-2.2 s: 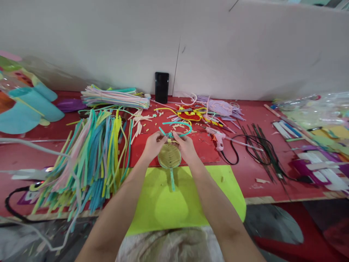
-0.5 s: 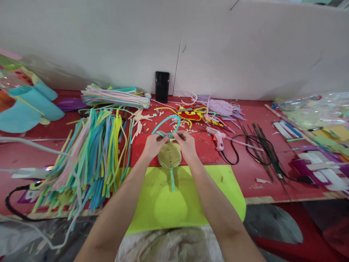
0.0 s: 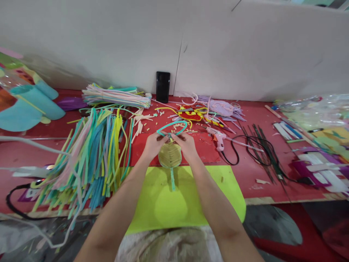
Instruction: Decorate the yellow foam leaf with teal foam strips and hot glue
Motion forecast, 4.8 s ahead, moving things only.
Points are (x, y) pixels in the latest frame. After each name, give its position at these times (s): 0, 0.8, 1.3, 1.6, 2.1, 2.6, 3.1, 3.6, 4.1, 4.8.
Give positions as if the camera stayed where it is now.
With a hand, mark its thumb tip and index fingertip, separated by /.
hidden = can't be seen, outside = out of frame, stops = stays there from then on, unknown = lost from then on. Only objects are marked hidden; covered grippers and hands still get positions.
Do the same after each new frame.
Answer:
left hand: (170, 136)/(169, 138) (162, 132)/(166, 137) unknown

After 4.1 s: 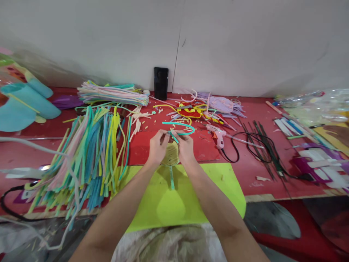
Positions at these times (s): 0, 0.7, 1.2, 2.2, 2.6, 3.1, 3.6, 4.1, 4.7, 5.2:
right hand: (173, 132)/(173, 133) (176, 129)/(171, 132) (173, 131)/(172, 131) (173, 131)/(173, 132) (172, 132)/(172, 132) (174, 131)/(174, 132) (173, 132)/(172, 135) (172, 133)/(171, 136) (170, 140)/(170, 140) (173, 134)/(173, 134)

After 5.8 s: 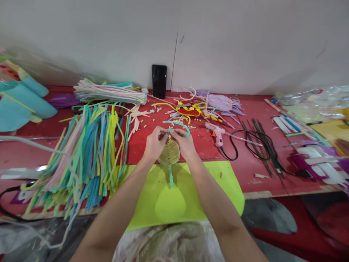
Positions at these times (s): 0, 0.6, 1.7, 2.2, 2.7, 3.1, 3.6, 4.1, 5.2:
left hand: (167, 135)/(166, 134) (165, 132)/(165, 131) (164, 134)/(168, 130) (160, 129)/(164, 134) (161, 132)/(163, 134) (167, 135)/(166, 133) stops

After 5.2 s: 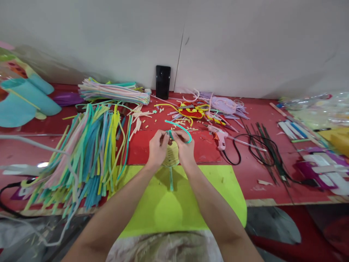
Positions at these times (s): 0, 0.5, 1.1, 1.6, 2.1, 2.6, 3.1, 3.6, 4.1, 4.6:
left hand: (168, 135)/(168, 140) (166, 133)/(167, 134) (167, 134)/(167, 135) (164, 130)/(164, 133) (167, 133)/(167, 135) (164, 132)/(164, 131) (169, 137)/(168, 136) stops

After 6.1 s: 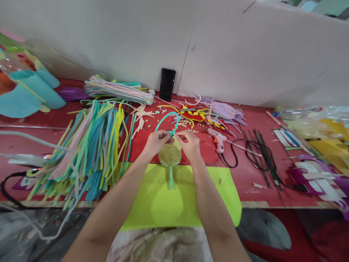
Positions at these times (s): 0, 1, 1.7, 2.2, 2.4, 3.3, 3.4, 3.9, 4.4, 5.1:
left hand: (173, 135)/(170, 137) (169, 135)/(170, 136) (170, 142)/(166, 142) (171, 143)/(169, 144) (171, 143)/(169, 144) (170, 143)/(168, 142) (170, 142)/(168, 142) (171, 141)/(168, 142) (172, 137)/(170, 139) (171, 138)/(171, 140)
right hand: (176, 136)/(175, 136) (174, 135)/(174, 137) (175, 141)/(171, 140) (180, 140)/(174, 142) (178, 141)/(173, 142) (176, 141)/(172, 144) (175, 141)/(172, 144) (174, 141)/(172, 143) (174, 137)/(174, 138) (176, 137)/(175, 139)

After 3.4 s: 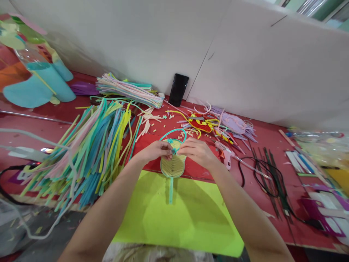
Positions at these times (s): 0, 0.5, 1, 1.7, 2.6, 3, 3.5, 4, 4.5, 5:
left hand: (176, 154)/(173, 153) (176, 152)/(173, 152) (178, 147)/(175, 149) (177, 149)/(177, 151) (178, 148)/(177, 151) (177, 150)/(177, 152) (177, 147)/(177, 149) (175, 143)/(175, 144) (174, 140)/(174, 142) (175, 144)/(176, 145)
right hand: (181, 154)/(177, 155) (179, 153)/(177, 154) (181, 148)/(180, 150) (183, 149)/(181, 150) (185, 151)/(181, 150) (183, 150)/(182, 151) (182, 144)/(183, 147) (180, 140)/(181, 143) (186, 139)/(184, 138) (180, 142)/(180, 143)

